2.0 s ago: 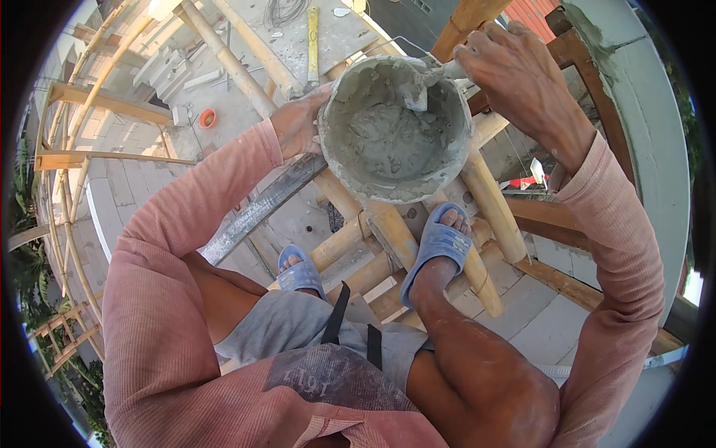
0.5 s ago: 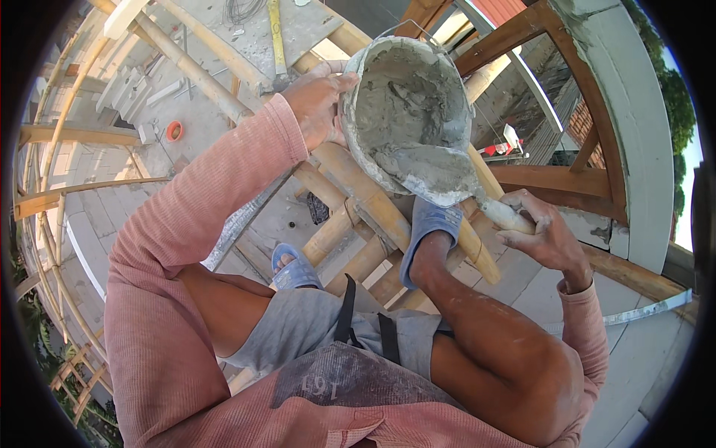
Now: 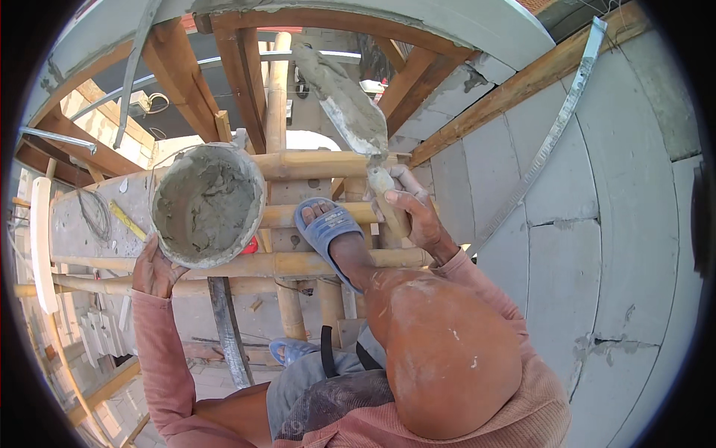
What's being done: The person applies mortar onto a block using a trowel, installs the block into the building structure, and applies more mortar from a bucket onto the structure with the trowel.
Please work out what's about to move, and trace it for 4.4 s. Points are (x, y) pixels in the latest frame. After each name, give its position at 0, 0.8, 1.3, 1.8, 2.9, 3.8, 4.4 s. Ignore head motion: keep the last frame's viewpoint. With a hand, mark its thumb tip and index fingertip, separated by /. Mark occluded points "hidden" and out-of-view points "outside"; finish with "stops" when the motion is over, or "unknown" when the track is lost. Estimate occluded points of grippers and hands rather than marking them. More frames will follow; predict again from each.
mortar bucket with wire handle: (208, 205) (206, 208) (205, 208) (206, 208) (203, 217) stops
trowel with wooden handle: (360, 125) (442, 120) (446, 105) (471, 119) (448, 101) (463, 108) (462, 117)
left hand: (153, 234)/(166, 224) (151, 235)/(168, 227) (151, 235)/(167, 227) (152, 237)/(167, 229) (151, 247)/(161, 237) stops
right hand: (388, 199)/(372, 182) (414, 126)/(420, 124) (412, 107)/(425, 108) (434, 132)/(439, 127) (421, 122)/(445, 119) (448, 136)/(463, 131) (452, 133)/(443, 132)

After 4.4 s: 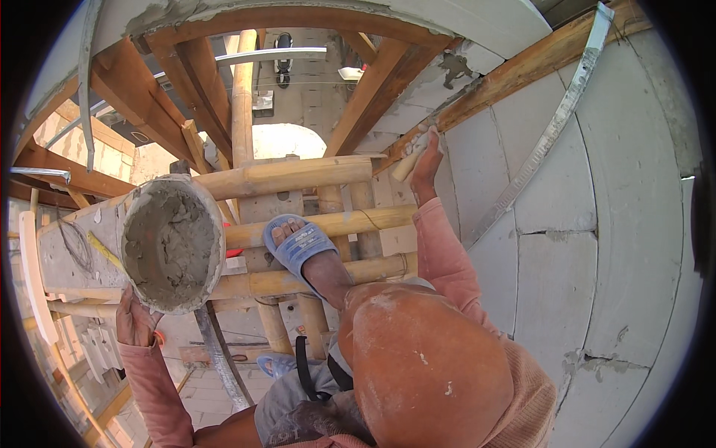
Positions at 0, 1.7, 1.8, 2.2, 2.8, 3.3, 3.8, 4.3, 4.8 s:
mortar bucket with wire handle: (171, 244) (173, 245) (173, 247) (181, 248) (188, 246) (184, 250) (181, 245) stops
trowel with wooden handle: (442, 111) (414, 92) (407, 92) (255, 178) (251, 235) (242, 260) (355, 123) (467, 100) (456, 80)
left hand: (128, 284)/(138, 271) (125, 276)/(139, 261) (124, 274)/(138, 259) (125, 258)/(133, 243) (127, 241)/(143, 226) (133, 242)/(147, 228) (118, 254)/(131, 237) (123, 254)/(138, 238) (122, 257)/(137, 241)
right hand: (431, 130)/(421, 127) (420, 108)/(399, 103) (408, 118)/(391, 113) (319, 179)/(307, 153) (285, 202)/(275, 178) (274, 264)/(271, 236) (371, 183)/(354, 166) (438, 134)/(445, 126) (426, 95)/(444, 93)

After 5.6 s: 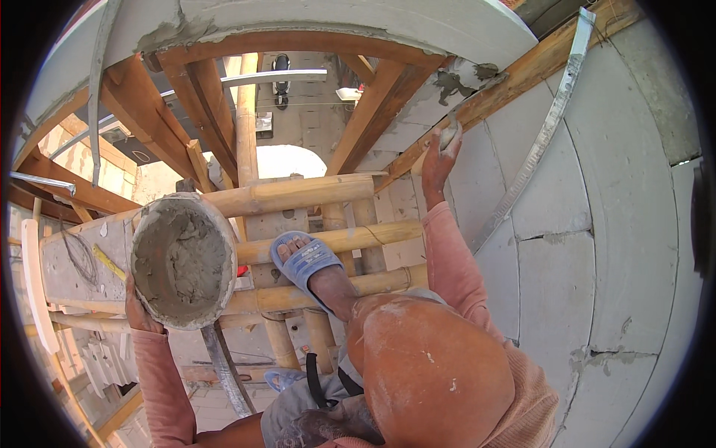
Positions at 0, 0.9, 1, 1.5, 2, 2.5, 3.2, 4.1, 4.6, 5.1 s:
mortar bucket with wire handle: (183, 260) (184, 261) (185, 262) (191, 253) (191, 253) (191, 253) (191, 253) (190, 257) (200, 258) (205, 248)
trowel with wooden handle: (456, 110) (451, 112) (461, 123) (513, 69) (518, 53) (523, 57) (517, 79) (424, 163) (412, 165) (279, 241)
right hand: (435, 130)/(454, 121) (439, 153)/(454, 139) (457, 168)/(467, 155) (546, 77)/(552, 73) (563, 59)/(568, 53) (560, 48)/(562, 46) (548, 102)/(556, 108) (428, 188)/(426, 190) (420, 192)/(417, 199) (319, 263)/(320, 252)

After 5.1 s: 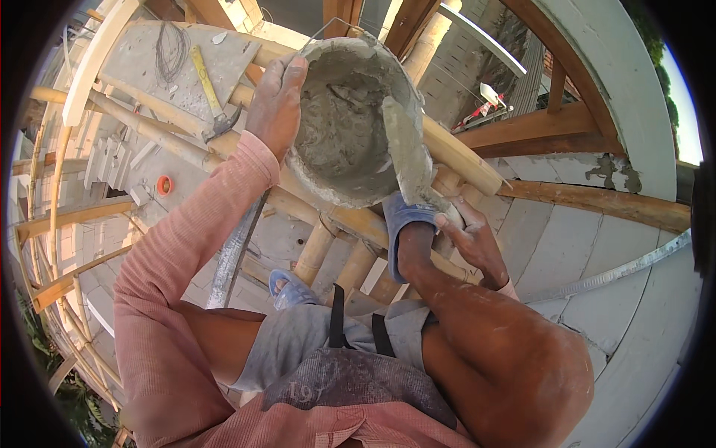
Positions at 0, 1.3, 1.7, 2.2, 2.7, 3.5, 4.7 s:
mortar bucket with wire handle: (352, 121) (352, 126) (353, 127) (325, 111) (326, 105) (321, 102) (329, 105)
trowel with wooden handle: (414, 170) (443, 191) (401, 201) (535, 158) (576, 184) (592, 185) (617, 196)
left hand: (298, 58)/(306, 62) (327, 53)/(328, 51) (323, 58)/(325, 58) (263, 58)/(282, 59) (267, 55)/(285, 57) (263, 56)/(282, 58) (272, 52)/(288, 54)
right hand: (439, 217)/(439, 207) (488, 213)/(490, 189) (430, 232)/(433, 208) (496, 209)/(493, 187) (557, 185)/(554, 182) (577, 210)/(577, 200) (615, 236)/(607, 211)

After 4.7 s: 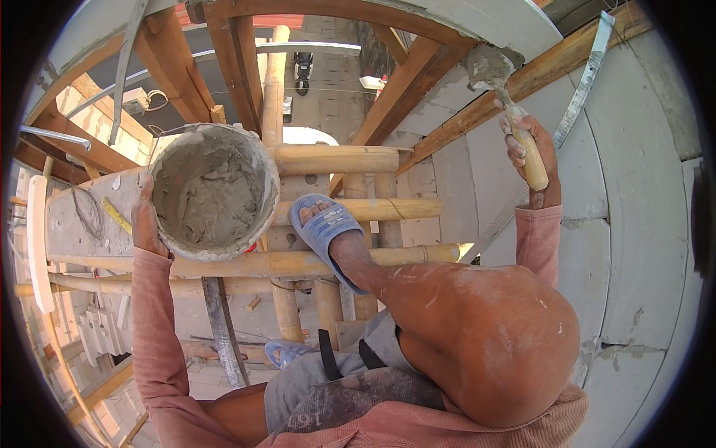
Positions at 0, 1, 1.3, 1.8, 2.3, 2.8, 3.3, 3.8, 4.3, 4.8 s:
mortar bucket with wire handle: (214, 192) (230, 202) (228, 201) (229, 202) (234, 207) (228, 204) (235, 206) (234, 198) (238, 195) (237, 193)
trowel with wooden handle: (494, 81) (293, 165) (289, 162) (259, 139) (249, 182) (250, 177) (275, 210) (350, 131) (533, 78) (530, 51)
left hand: (150, 179)/(163, 171) (186, 166)/(192, 154) (182, 174)/(188, 151) (184, 170)/(193, 154) (198, 171)/(205, 148) (213, 193)/(193, 145) (194, 161)/(208, 144) (178, 155)/(200, 144) (185, 148)/(204, 139) (181, 149)/(201, 135)
right hand: (519, 115)/(497, 101) (353, 176)/(340, 150) (356, 166)/(340, 143) (336, 117)/(299, 98) (316, 134)/(269, 129) (314, 145)/(280, 131) (324, 211)/(307, 184) (374, 190)/(379, 166) (560, 119)/(566, 124) (568, 65)/(572, 60)

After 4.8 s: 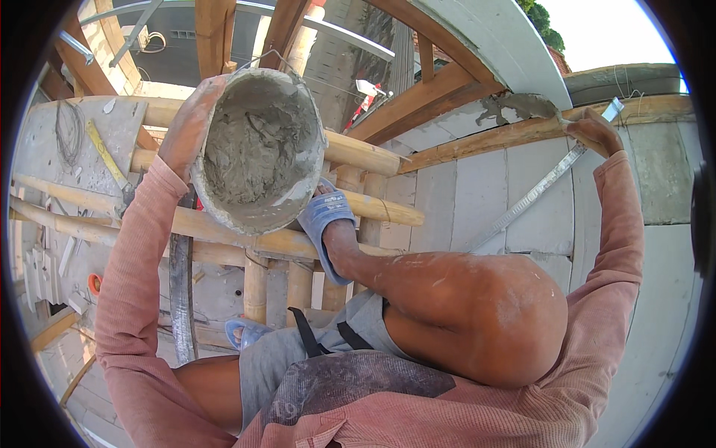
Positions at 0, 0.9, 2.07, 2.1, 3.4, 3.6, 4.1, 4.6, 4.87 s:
trowel with wooden handle: (541, 109) (554, 108) (554, 101) (554, 100) (547, 102) (562, 94) (507, 101) (310, 175) (305, 176)
left hand: (220, 84)/(240, 79) (217, 87)/(236, 78) (222, 77)/(243, 79) (222, 77)/(243, 79) (230, 77)/(248, 81) (231, 76)/(252, 81) (230, 83)/(242, 82) (233, 92)/(244, 79) (242, 92)/(254, 82)
right hand: (569, 129)/(573, 127) (584, 134)/(584, 135) (574, 115)/(577, 116) (574, 114)/(578, 116) (574, 116)/(575, 107) (591, 105)/(597, 104) (570, 136)/(561, 106) (373, 148)/(359, 130) (366, 145)/(350, 130)

